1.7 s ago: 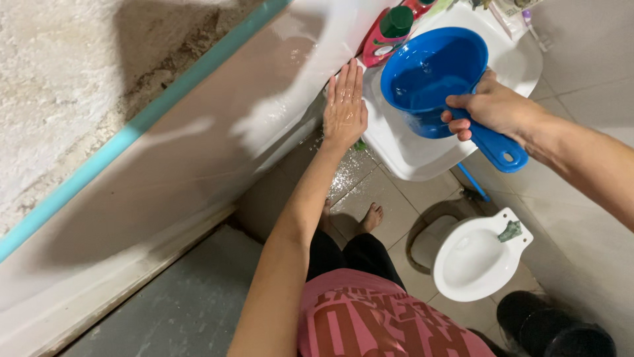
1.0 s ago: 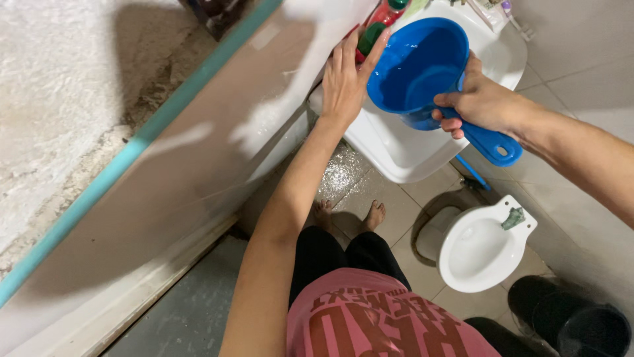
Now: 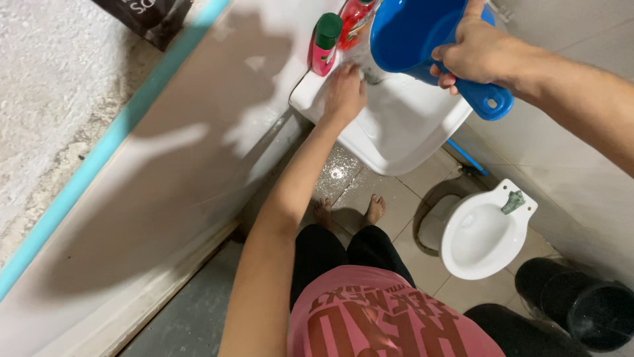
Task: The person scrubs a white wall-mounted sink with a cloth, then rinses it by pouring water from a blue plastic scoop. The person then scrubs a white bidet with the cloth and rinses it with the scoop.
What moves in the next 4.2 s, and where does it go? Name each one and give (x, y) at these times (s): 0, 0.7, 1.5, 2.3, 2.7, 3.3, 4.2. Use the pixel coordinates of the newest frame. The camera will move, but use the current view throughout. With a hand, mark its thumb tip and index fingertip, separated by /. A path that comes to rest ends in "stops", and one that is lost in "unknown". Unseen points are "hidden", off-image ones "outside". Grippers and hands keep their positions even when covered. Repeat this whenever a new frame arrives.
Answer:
blue plastic water scoop: (421, 35) (402, 93) (394, 102) (390, 102) (418, 126) (442, 127) (459, 44)
left hand: (360, 83)/(357, 66) (348, 124)/(348, 118) (328, 109)/(298, 113) (327, 118)/(291, 109) (352, 136)/(317, 138) (378, 176)/(377, 155) (408, 52)/(415, 46)
right hand: (438, 56)/outside (411, 133)/(435, 67) (403, 146)/(414, 81) (399, 138)/(415, 75) (436, 169)/(432, 108) (481, 190)/(450, 124) (485, 108)/(454, 58)

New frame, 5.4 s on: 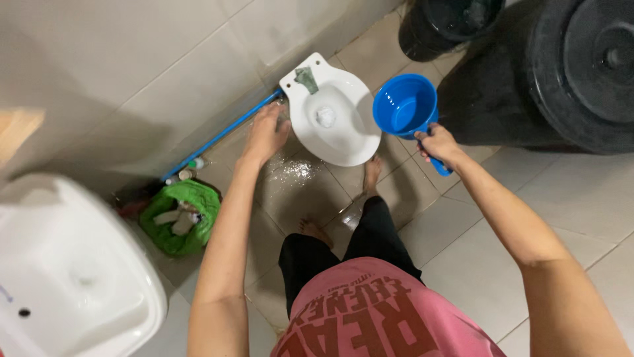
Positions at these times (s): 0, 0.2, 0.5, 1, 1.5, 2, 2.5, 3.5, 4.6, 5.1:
blue plastic water scoop: (406, 106) (429, 92) (412, 62) (434, 37) (438, 27) (425, 37) (303, 104) outside (92, 107) (116, 105)
left hand: (287, 126)/(282, 108) (330, 110)/(329, 97) (363, 100)/(365, 89) (371, 104)/(373, 98) (366, 106)/(369, 99) (389, 102)/(380, 101) (322, 123)/(328, 122) (35, 205)/(34, 189) (79, 128)/(36, 121) (93, 133)/(58, 120)
right hand: (415, 132)/(418, 136) (436, 118)/(439, 122) (416, 86)/(425, 83) (432, 61)/(437, 53) (437, 50)/(441, 52) (424, 76)/(423, 78) (332, 132)/(329, 137) outside (132, 109)/(133, 99) (137, 100)/(139, 80)

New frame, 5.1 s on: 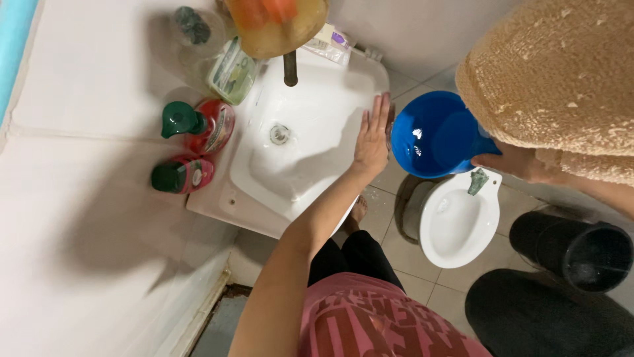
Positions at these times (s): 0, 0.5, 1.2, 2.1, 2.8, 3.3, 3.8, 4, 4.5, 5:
blue plastic water scoop: (436, 135) (426, 117) (416, 70) (397, 96) (363, 121) (394, 134) (358, 136) (376, 141) (526, 266) (552, 319)
left hand: (389, 129)/(388, 98) (382, 134)/(373, 109) (318, 49)/(332, 55) (296, 88)/(309, 96) (275, 101)/(277, 107) (361, 179)/(360, 152) (371, 141)/(366, 127) (370, 154)/(366, 141) (426, 197)/(424, 181) (487, 237)/(484, 225)
right hand: (473, 162)/(483, 144) (465, 141)/(476, 121) (462, 90)/(497, 82) (438, 109)/(477, 96) (416, 139)/(442, 109) (462, 193)/(468, 171) (437, 212)/(430, 196) (443, 226)/(434, 204) (525, 315)/(521, 318) (541, 345)/(535, 348)

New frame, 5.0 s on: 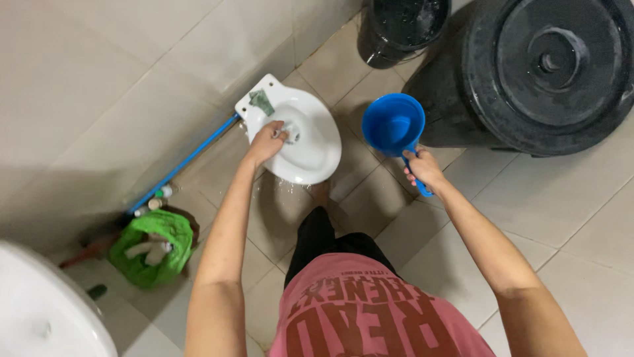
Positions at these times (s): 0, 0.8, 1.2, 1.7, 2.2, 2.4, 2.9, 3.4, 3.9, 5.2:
blue plastic water scoop: (393, 125) (402, 51) (409, 33) (409, 21) (387, 12) (352, 13) (211, 31) (233, 107) (134, 178) (81, 270)
left hand: (287, 134)/(282, 124) (350, 110)/(349, 104) (358, 113)/(355, 104) (356, 107)/(354, 101) (353, 102)/(355, 95) (343, 105)/(349, 101) (278, 105)/(288, 93) (242, 171)/(229, 166) (159, 192)/(134, 176) (163, 227)/(133, 235)
right hand: (406, 153)/(407, 158) (406, 72)/(412, 69) (405, 56)/(411, 51) (411, 41)/(411, 49) (392, 49)/(391, 55) (365, 57)/(360, 69) (247, 82)/(254, 84) (265, 109)/(268, 104) (172, 173)/(164, 157) (106, 252)/(94, 237)

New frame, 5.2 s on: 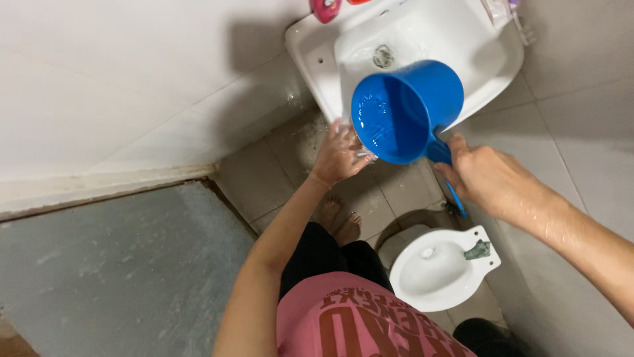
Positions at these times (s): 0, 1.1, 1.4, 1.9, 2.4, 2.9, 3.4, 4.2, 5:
blue plastic water scoop: (406, 111) (394, 65) (394, 31) (452, 85) (474, 58) (517, 55) (495, 189) outside outside
left hand: (361, 150)/(370, 125) (326, 85)/(296, 62) (308, 61)/(290, 25) (351, 117)/(334, 93) (402, 99)/(402, 93) (436, 79)/(431, 84) (396, 143)/(424, 122) (429, 309)/(436, 302) (420, 347)/(422, 344)
right hand: (443, 167)/(461, 150) (419, 95)/(447, 92) (439, 71)/(462, 75) (480, 145)/(494, 121) (532, 149)/(522, 104) (554, 153)/(559, 138) (482, 245)/(495, 244) outside outside

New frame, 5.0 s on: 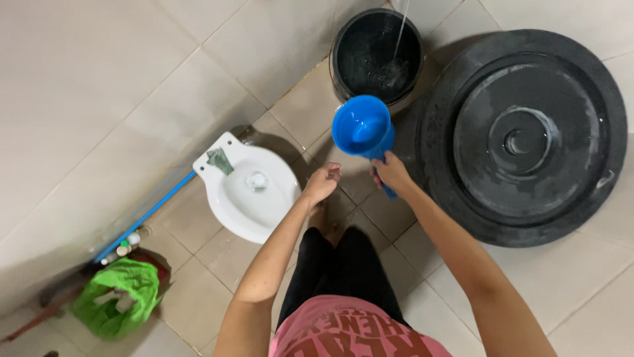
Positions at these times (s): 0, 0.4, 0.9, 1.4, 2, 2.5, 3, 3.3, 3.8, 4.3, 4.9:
blue plastic water scoop: (363, 127) (370, 94) (402, 63) (403, 48) (322, 86) (274, 109) (243, 115) (249, 125) (249, 122) (332, 120) (468, 90)
left hand: (336, 176)/(338, 166) (329, 165)/(330, 156) (342, 158)/(341, 151) (344, 158)/(344, 151) (328, 114)/(342, 116) (277, 141)/(279, 136) (263, 139)/(268, 137) (271, 152)/(277, 148) (273, 150)/(280, 146) (329, 151)/(334, 149) (460, 111)/(467, 124)
right hand: (374, 160)/(376, 162) (372, 121)/(381, 112) (393, 92)/(401, 83) (401, 70)/(400, 74) (343, 135)/(337, 134) (320, 117)/(317, 123) (276, 99)/(271, 103) (274, 107)/(266, 110) (283, 122)/(273, 124) (342, 170)/(341, 162) (374, 141)/(374, 152)

